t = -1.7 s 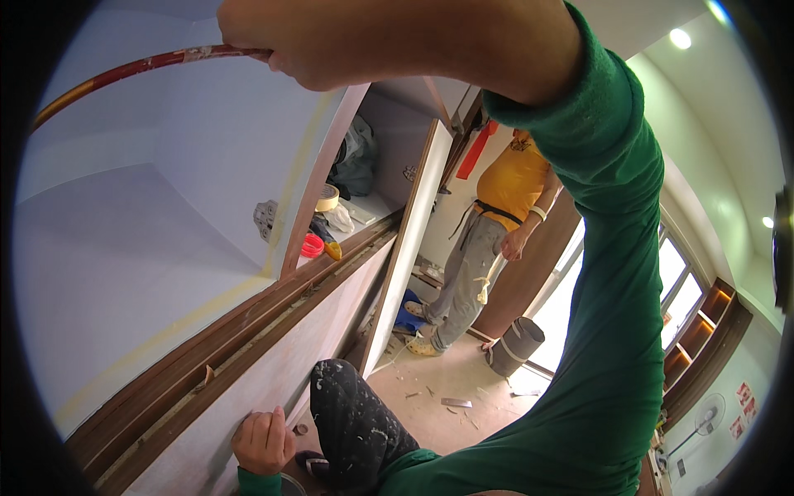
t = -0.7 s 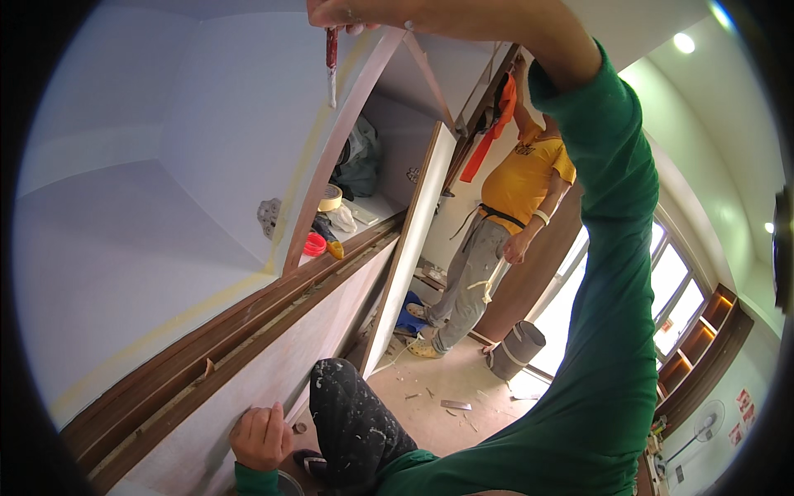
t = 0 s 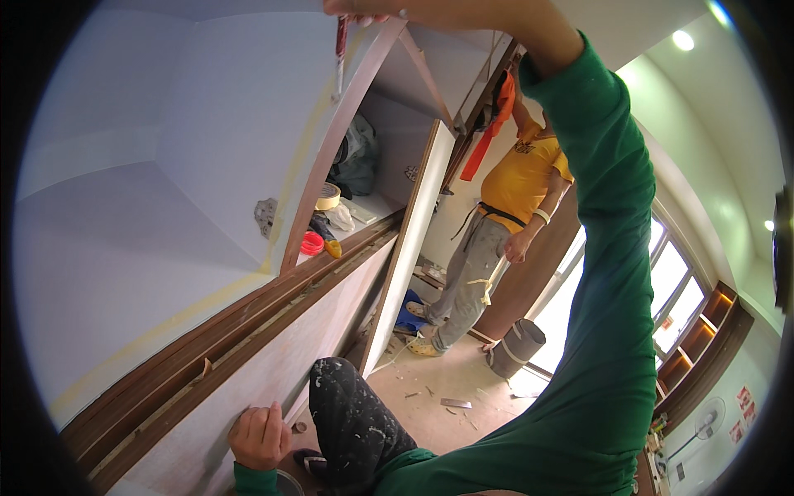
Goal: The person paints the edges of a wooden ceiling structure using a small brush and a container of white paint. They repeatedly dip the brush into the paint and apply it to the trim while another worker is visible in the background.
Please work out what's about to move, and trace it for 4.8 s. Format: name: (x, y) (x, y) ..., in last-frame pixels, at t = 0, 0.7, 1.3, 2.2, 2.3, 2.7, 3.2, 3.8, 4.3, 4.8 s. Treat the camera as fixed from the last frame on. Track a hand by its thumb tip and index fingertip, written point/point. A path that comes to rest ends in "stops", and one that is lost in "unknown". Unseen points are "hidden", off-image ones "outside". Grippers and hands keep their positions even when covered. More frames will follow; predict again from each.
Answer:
thin red-handled paintbrush: (342, 30) (336, 24) outside outside outside (202, 52) (206, 53) (337, 38) (337, 36) (358, 22)
right hand: (341, 1)/(351, 3) outside outside outside outside/(339, 0) (315, 46)/(309, 40) (277, 66)/(285, 61) (339, 15)/(339, 15) (343, 8)/(348, 11) outside

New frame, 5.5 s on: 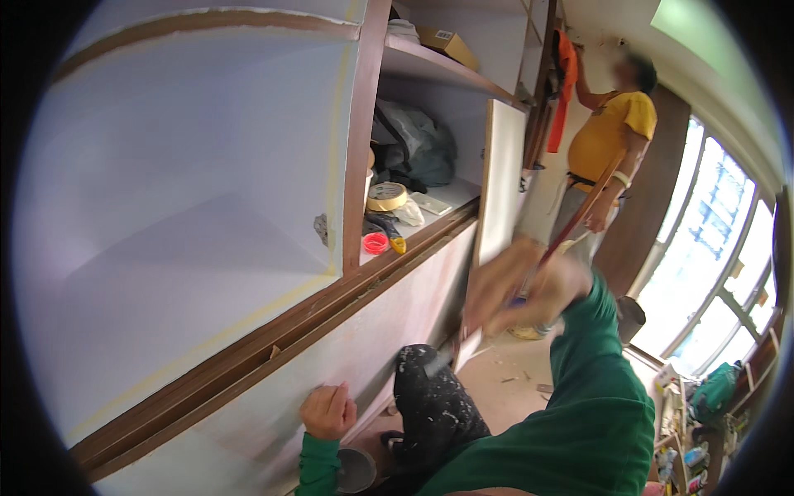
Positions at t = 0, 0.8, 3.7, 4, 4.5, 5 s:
thin red-handled paintbrush: (548, 253) (389, 420) (376, 427) (373, 425) (365, 436) (304, 441)
left hand: (344, 397)/(345, 384) (229, 437)/(222, 423) unknown
right hand: (486, 324)/(476, 317) (390, 437)/(377, 442) (374, 424)/(377, 427) (369, 418)/(375, 421) (381, 423)/(366, 433) (346, 452)/(321, 443)

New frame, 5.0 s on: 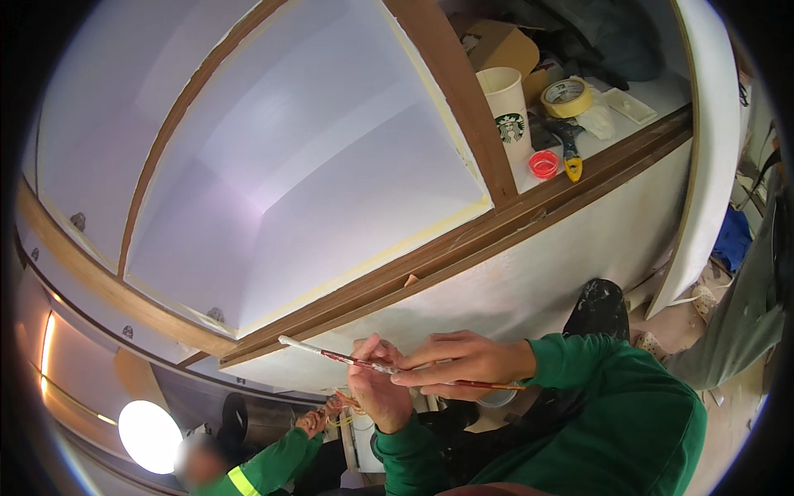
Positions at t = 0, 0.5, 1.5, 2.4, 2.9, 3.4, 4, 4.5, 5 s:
thin red-handled paintbrush: (395, 371) (339, 366) (179, 255) (161, 257) (164, 257) (164, 265) (166, 255) (171, 258) (165, 264)
left hand: (352, 376)/(374, 342) (326, 366)/(343, 338) (309, 344)/(280, 348) (320, 347)/(285, 342) stops
right hand: (433, 390)/(401, 379) (434, 339)/(414, 333) (185, 259)/(185, 253) (170, 254)/(169, 251) (171, 256)/(169, 252) (167, 262)/(167, 259) (171, 254)/(170, 249) (177, 262)/(174, 255) (172, 267)/(168, 262)

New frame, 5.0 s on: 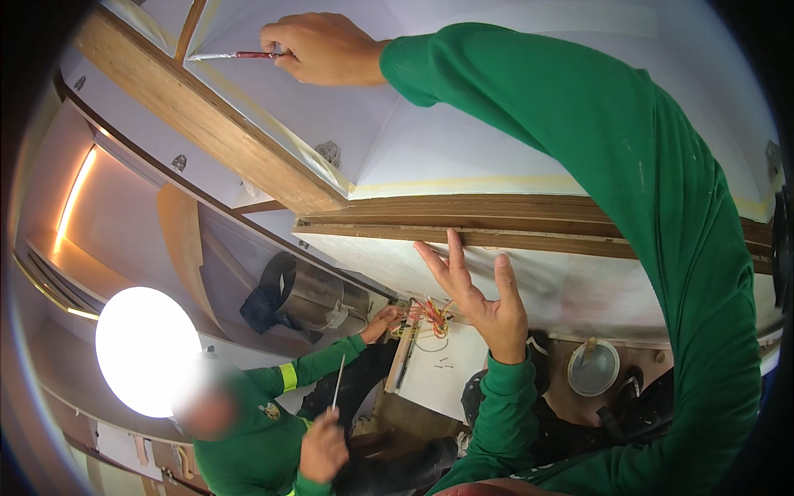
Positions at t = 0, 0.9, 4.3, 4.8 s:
thin red-handled paintbrush: (273, 55) (435, 18) (599, 370) (639, 368)
right hand: (283, 60)/(279, 52) (472, 27)/(464, 13) (605, 370)/(606, 368) (648, 368)/(650, 363)

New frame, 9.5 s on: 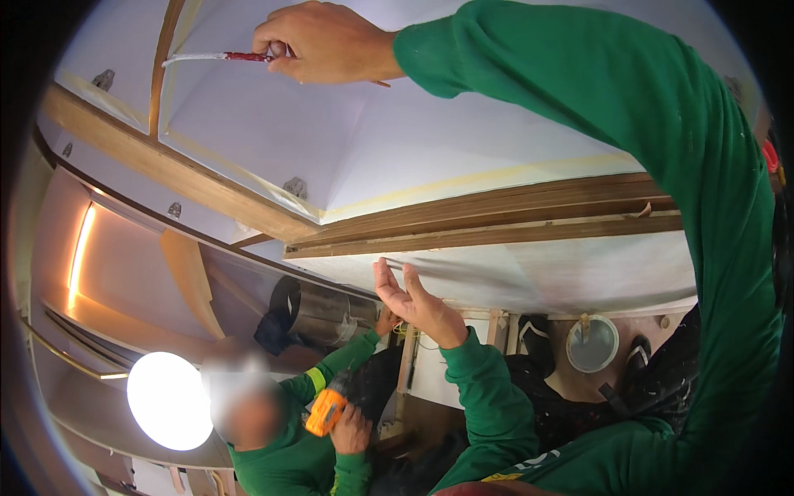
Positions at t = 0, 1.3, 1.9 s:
thin red-handled paintbrush: (266, 57) (265, 82) (587, 408)
right hand: (285, 55)/(270, 52) (278, 80)/(267, 81) (619, 419)/(599, 409)

